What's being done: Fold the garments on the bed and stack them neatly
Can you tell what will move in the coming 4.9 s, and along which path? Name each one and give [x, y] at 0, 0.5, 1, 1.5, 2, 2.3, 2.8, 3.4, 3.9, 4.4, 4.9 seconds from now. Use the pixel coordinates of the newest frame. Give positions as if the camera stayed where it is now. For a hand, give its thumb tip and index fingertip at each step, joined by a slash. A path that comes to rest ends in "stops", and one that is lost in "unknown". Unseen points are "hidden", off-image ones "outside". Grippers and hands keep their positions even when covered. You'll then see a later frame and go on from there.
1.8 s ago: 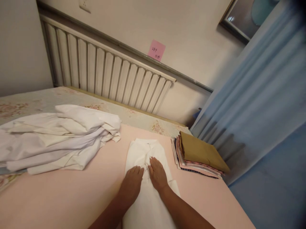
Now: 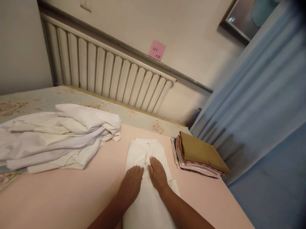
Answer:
right hand: [150, 166]/[149, 158] [150, 166]/[149, 158] [150, 166]/[149, 158] [150, 166]/[149, 158] [159, 171]/[158, 161] [151, 185]/[150, 171] [153, 183]/[152, 170] stops

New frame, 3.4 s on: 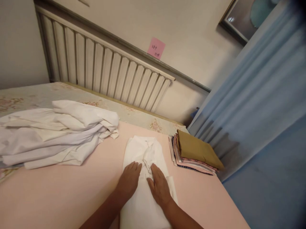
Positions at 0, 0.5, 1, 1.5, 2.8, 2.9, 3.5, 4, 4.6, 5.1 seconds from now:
left hand: [136, 173]/[141, 165] [137, 173]/[142, 168] [137, 173]/[143, 167] [136, 173]/[142, 166] [136, 173]/[141, 166] [136, 173]/[141, 166] [138, 187]/[140, 177] [141, 189]/[141, 177] [141, 188]/[142, 176] [156, 205]/[158, 190]
right hand: [151, 178]/[151, 166] [150, 179]/[150, 168] [150, 179]/[150, 168] [150, 178]/[150, 167] [150, 179]/[150, 167] [150, 178]/[150, 167] [150, 178]/[151, 167] [150, 197]/[150, 182] [162, 208]/[161, 191] [163, 207]/[161, 192]

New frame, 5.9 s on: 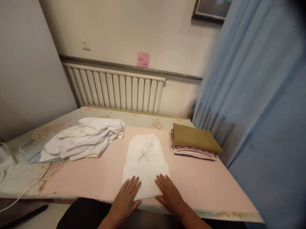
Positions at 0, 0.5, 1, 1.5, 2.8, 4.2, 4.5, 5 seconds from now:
white shirt: [146, 165] [146, 165] [146, 164] [148, 177] [149, 162] [148, 173] stops
left hand: [139, 198]/[143, 182] [125, 194]/[134, 183] [124, 179]/[133, 170] [123, 194]/[128, 191] [133, 157]/[133, 162] [154, 167]/[154, 158] stops
right hand: [159, 196]/[155, 181] [167, 187]/[161, 179] [165, 182]/[162, 172] [175, 191]/[171, 193] [165, 157]/[165, 159] [170, 171]/[170, 174] [171, 170]/[171, 174] [173, 170]/[173, 177]

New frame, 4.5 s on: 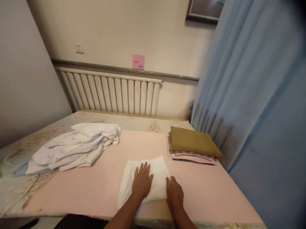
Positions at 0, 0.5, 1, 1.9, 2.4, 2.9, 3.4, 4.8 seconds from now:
left hand: [151, 175]/[150, 165] [151, 175]/[150, 165] [149, 176]/[150, 167] [138, 176]/[139, 166] [129, 183]/[130, 171] stops
right hand: [169, 178]/[169, 183] [171, 179]/[171, 186] [150, 176]/[146, 169] [154, 178]/[152, 170] stops

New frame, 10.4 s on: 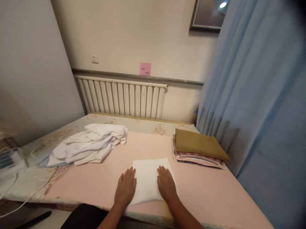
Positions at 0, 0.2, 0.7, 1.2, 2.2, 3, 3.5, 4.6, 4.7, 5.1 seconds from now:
left hand: [134, 179]/[135, 170] [134, 179]/[135, 170] [134, 179]/[135, 170] [137, 175]/[138, 167] [148, 176]/[149, 167] [139, 179]/[141, 170] stops
right hand: [160, 176]/[157, 169] [160, 176]/[157, 170] [160, 177]/[157, 169] [160, 176]/[157, 169] [160, 176]/[157, 169] [148, 179]/[147, 171] [148, 187]/[145, 178] [159, 177]/[157, 171] stops

